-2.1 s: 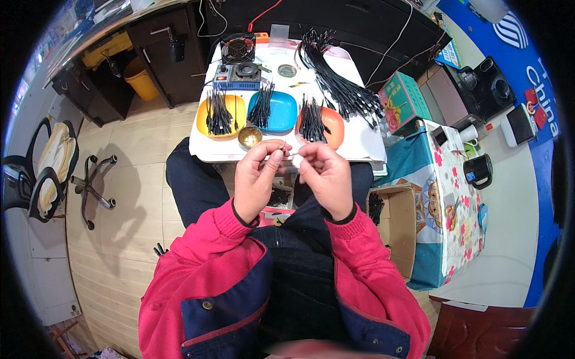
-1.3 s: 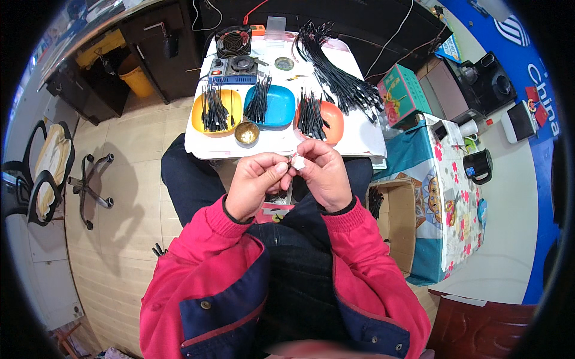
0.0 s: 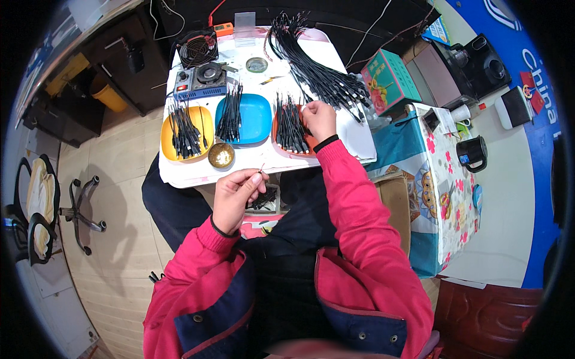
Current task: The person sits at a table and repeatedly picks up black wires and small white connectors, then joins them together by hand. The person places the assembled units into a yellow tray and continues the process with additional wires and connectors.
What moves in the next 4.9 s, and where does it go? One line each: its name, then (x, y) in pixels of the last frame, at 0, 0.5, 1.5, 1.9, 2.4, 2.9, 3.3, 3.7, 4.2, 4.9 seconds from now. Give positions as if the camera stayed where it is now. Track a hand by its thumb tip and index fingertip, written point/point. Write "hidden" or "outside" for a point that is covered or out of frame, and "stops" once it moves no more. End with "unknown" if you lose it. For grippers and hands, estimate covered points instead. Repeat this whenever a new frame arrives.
bunch of short black cables: (257, 178) (268, 174) (273, 194) (276, 195) (283, 207) (280, 191) (269, 177) (272, 177) (248, 200) (265, 218)
short black cable: (303, 117) (275, 180) (277, 194) (279, 194) (286, 206) hidden hidden hidden hidden hidden
long black cable: hidden hidden hidden hidden hidden hidden (303, 87) (309, 103) (273, 202) (272, 212)
left hand: (257, 176)/(265, 175) (264, 168)/(274, 158) (270, 194)/(279, 188) (273, 194)/(281, 185) (281, 207)/(291, 208) (278, 196)/(284, 198) (268, 179)/(275, 179) (275, 160)/(285, 160) (256, 176)/(266, 172) (267, 197)/(282, 199)
right hand: (305, 108)/(306, 109) (280, 189)/(275, 185) (289, 186)/(290, 181) (289, 188)/(288, 177) (295, 198)/(288, 192) (292, 170)/(281, 163) (306, 93)/(310, 92) (320, 132)/(322, 131) (285, 203)/(283, 196) (293, 190)/(289, 184)

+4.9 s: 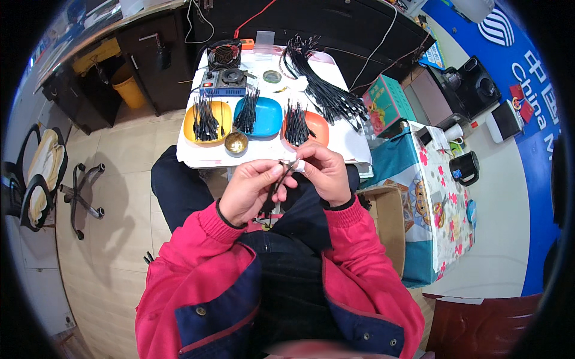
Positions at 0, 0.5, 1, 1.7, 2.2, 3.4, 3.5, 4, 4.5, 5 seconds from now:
bunch of short black cables: (272, 187) (282, 172) (285, 174) (286, 174) (289, 186) (285, 192) (288, 187) (287, 199) (291, 193) (292, 194)
long black cable: (279, 182) (287, 169) (290, 171) (290, 171) hidden hidden hidden hidden hidden hidden
left hand: (276, 167)/(289, 171) (283, 171)/(286, 165) (285, 175)/(293, 174) (285, 175)/(293, 174) (287, 183)/(294, 187) (287, 188)/(292, 192) (286, 190)/(290, 194) (284, 198)/(289, 205) (286, 201)/(288, 190) (287, 201)/(289, 192)
right hand: (298, 164)/(295, 159) (297, 169)/(298, 165) (304, 169)/(302, 161) (302, 170)/(299, 167) (301, 177)/(294, 170) (293, 181)/(293, 187) (305, 167)/(301, 176) (301, 201)/(301, 189) (302, 193)/(300, 192) (299, 196)/(296, 196)

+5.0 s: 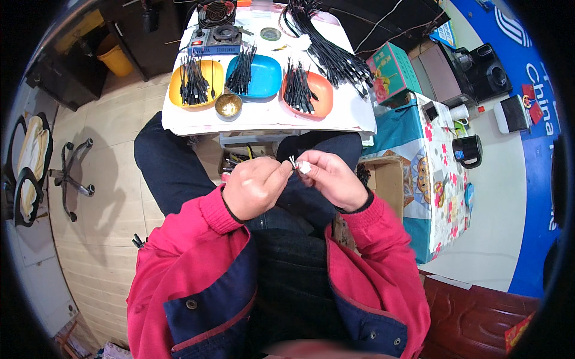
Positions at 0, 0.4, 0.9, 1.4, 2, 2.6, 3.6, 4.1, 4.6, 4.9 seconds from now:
bunch of short black cables: (292, 166) (290, 172) (286, 171) (290, 173) (287, 176) (286, 173) (292, 181) (294, 174) (267, 115) (271, 35)
left hand: (287, 174)/(290, 164) (289, 177)/(292, 180) (283, 174)/(289, 176) (286, 173)/(291, 173) (280, 174)/(289, 171) (284, 173)/(290, 170) (291, 182)/(297, 182) (286, 180)/(293, 170) (257, 124)/(267, 107) (268, 38)/(270, 33)
right hand: (300, 168)/(297, 168) (304, 176)/(308, 165) (303, 181)/(301, 159) (308, 175)/(309, 168) (298, 180)/(301, 169) (304, 178)/(306, 169) (302, 183)/(305, 176) (306, 182)/(307, 159) (304, 151)/(299, 142) (276, 158)/(272, 153)

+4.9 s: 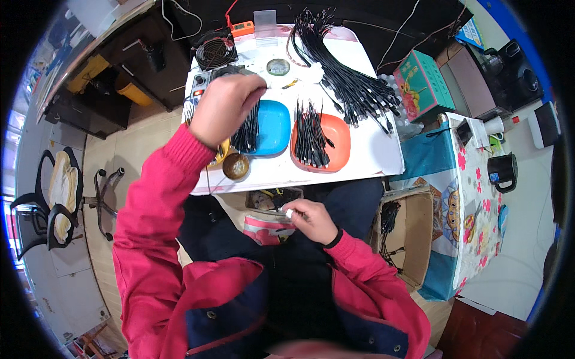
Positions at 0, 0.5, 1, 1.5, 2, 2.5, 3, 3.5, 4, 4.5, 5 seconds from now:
bunch of short black cables: (264, 88) (232, 155) (239, 156) (239, 156) (222, 153) (214, 83) (218, 79) (211, 75) (156, 191) (457, 269) (417, 212)
left hand: (261, 93)/(263, 86) (228, 168)/(231, 161) (237, 170)/(236, 167) (236, 170)/(237, 167) (222, 158)/(221, 155) (213, 82)/(214, 77) (214, 80)/(217, 77) (209, 77)/(211, 73) (175, 175)/(171, 168) (327, 259)/(342, 219) (267, 196)/(272, 186)
right hand: (291, 214)/(286, 209) (285, 216)/(283, 214) (287, 213)/(286, 212) (285, 216)/(284, 215) (287, 217)/(288, 216) (286, 222)/(288, 220) (284, 227)/(286, 225) (285, 224)/(288, 222) (271, 224)/(267, 212) (427, 275)/(423, 266) (411, 226)/(410, 232)

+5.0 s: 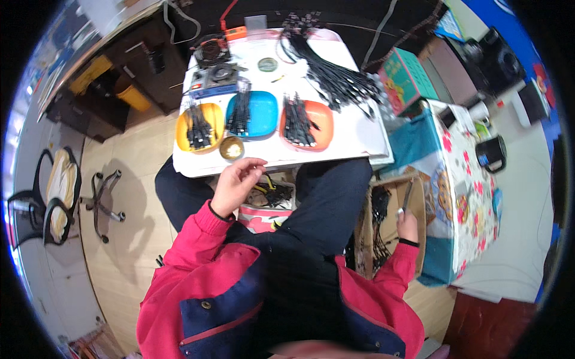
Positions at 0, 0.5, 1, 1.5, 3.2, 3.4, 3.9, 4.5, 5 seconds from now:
bunch of short black cables: (407, 196) (428, 197) hidden hidden hidden hidden hidden hidden hidden
short black cable: hidden hidden (209, 117) (185, 132) (258, 189) (259, 192) (254, 203) (257, 211) (263, 200)
short black cable: hidden hidden hidden (261, 105) (264, 189) (263, 192) (259, 197) (260, 206) (266, 198)
left hand: (258, 174)/(263, 165) (214, 111)/(208, 114) (210, 104)/(208, 106) (186, 132)/(190, 130) (258, 189)/(262, 185) (256, 189)/(261, 184) (252, 186)/(258, 186) (257, 194)/(262, 192) (261, 196)/(265, 192)
right hand: (402, 210)/(403, 216) (421, 211)/(426, 212) (383, 172)/(384, 168) (259, 87)/(262, 90) (267, 183)/(268, 175) (270, 178)/(271, 173) (274, 185)/(271, 174) (273, 189)/(271, 184) (278, 196)/(278, 189)

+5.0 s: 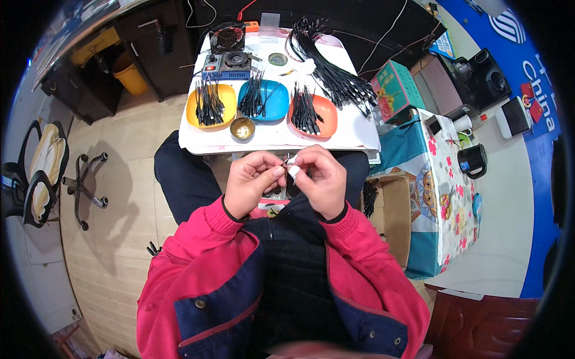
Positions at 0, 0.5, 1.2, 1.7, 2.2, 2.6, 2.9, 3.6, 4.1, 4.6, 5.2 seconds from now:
short black cable: (280, 172) (277, 183) (269, 153) (269, 154) (268, 157) (266, 159) (266, 158) (264, 153) (267, 154) (277, 157) (282, 168)
short black cable: hidden hidden (313, 120) (324, 114) (321, 106) (315, 105) (312, 104) (320, 95) (273, 160) (281, 158) (285, 167)
left hand: (279, 169)/(282, 166) (285, 173)/(289, 174) (270, 153)/(274, 153) (271, 148)/(276, 150) (271, 150)/(276, 152) (269, 150)/(274, 152) (269, 150)/(274, 152) (266, 146)/(272, 145) (268, 148)/(271, 144) (277, 156)/(283, 153) (279, 166)/(288, 169)
right hand: (295, 170)/(297, 162) (297, 167)/(294, 160) (316, 113)/(318, 114) (329, 120)/(337, 125) (329, 100)/(333, 105) (317, 98)/(318, 98) (314, 96)/(313, 99) (323, 83)/(323, 80) (275, 161)/(275, 160) (287, 153)/(286, 150) (293, 157)/(289, 152)

